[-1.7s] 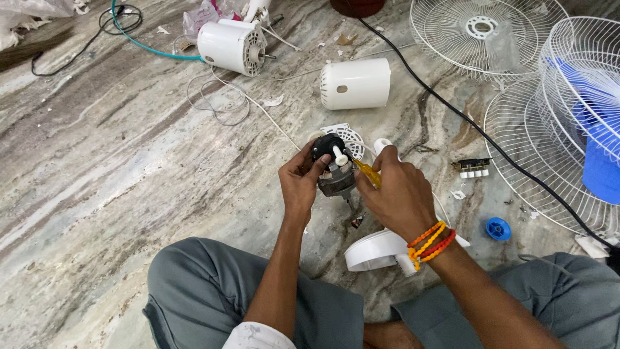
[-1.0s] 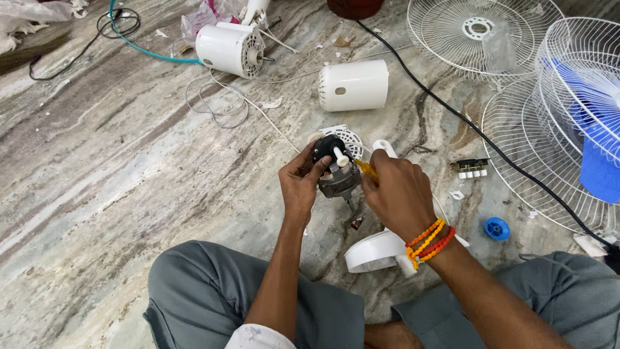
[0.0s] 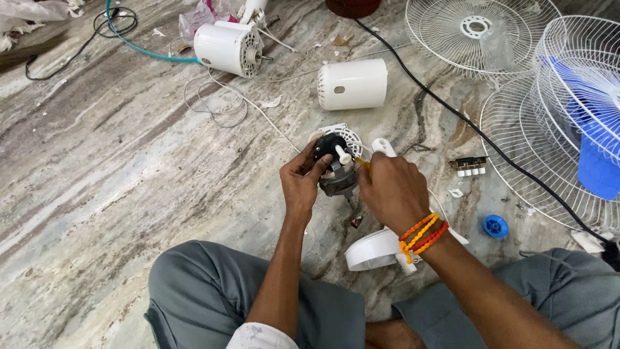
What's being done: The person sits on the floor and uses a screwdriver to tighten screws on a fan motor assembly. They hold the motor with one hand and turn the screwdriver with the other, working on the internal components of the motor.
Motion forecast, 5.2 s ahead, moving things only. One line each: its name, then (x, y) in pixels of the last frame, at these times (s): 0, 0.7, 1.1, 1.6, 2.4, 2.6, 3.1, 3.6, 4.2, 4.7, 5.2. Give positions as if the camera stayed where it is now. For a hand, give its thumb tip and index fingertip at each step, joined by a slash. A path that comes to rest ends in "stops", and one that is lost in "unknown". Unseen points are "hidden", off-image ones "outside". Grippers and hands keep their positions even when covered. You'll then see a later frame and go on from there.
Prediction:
right hand: (361, 168)/(376, 180) (365, 166)/(375, 179) (372, 166)/(379, 170) (360, 169)/(381, 168) (364, 167)/(381, 166) (368, 169)/(376, 173) (360, 169)/(375, 169) (369, 173)/(373, 177) (363, 173)/(371, 170) (363, 163)/(370, 166) (367, 172)/(374, 172)

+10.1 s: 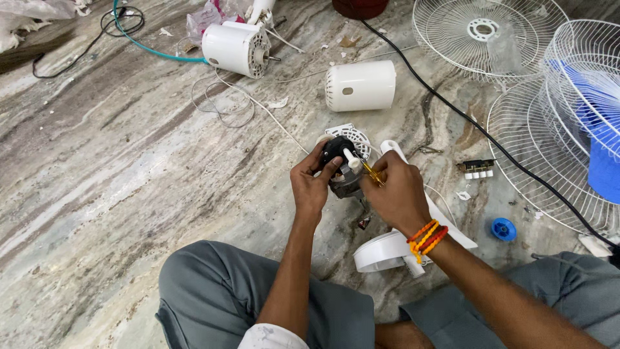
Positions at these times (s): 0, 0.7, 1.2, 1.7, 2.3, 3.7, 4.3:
right hand: (365, 174)/(376, 172) (373, 168)/(371, 174) (369, 174)/(377, 183) (372, 162)/(371, 175) (368, 170)/(374, 177) (378, 175)/(376, 162) (373, 177)/(372, 163)

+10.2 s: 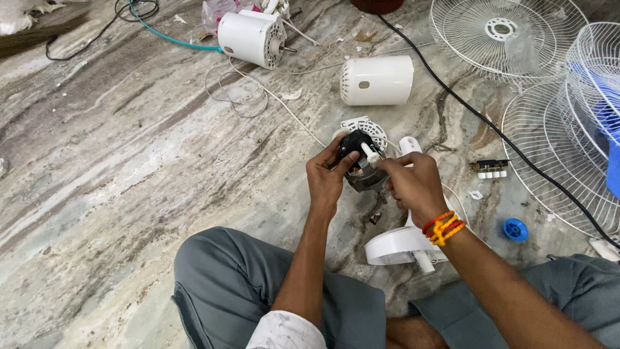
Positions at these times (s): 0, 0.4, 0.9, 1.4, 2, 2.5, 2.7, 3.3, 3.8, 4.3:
fan motor with black gearbox: (361, 162) (362, 161) (361, 163) (363, 162) (365, 161) (370, 166) (372, 171) stops
yellow-handled screwdriver: (385, 161) (385, 162) (392, 170) (386, 163) (396, 183) (448, 201) (440, 189) (414, 154) (450, 153) (475, 153)
left hand: (357, 155)/(346, 135) (357, 156)/(346, 135) (357, 156)/(346, 135) (359, 155)/(347, 135) (359, 156)/(348, 134) (364, 154)/(355, 132) (369, 157)/(358, 138) (357, 155)/(330, 154) (383, 199)/(347, 171) (390, 199)/(357, 177)
right hand: (384, 167)/(391, 173) (386, 172)/(390, 176) (395, 162)/(387, 168) (383, 166)/(384, 171) (395, 171)/(383, 175) (413, 178)/(425, 195) (396, 167)/(408, 159) (395, 156)/(407, 167) (393, 159)/(400, 163) (455, 161)/(457, 158)

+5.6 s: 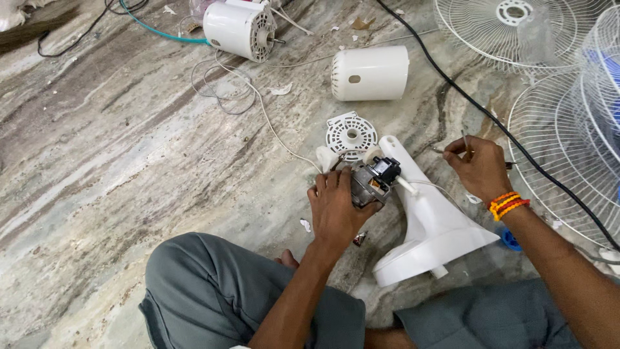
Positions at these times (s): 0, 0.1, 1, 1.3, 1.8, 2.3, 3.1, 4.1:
fan motor with black gearbox: (373, 182) (373, 181) (368, 170) (360, 173) (361, 178) (360, 182) (355, 181) (354, 181)
thin metal link arm: (439, 151) (437, 152) (388, 182) (365, 188) (368, 187) (353, 204) hidden hidden
right hand: (445, 154)/(450, 152) (445, 157)/(447, 153) (404, 182)/(401, 173) (385, 194)/(368, 181) (373, 192)/(375, 185) (382, 204)/(363, 194) (374, 208)/(365, 205) (374, 199)/(376, 193)

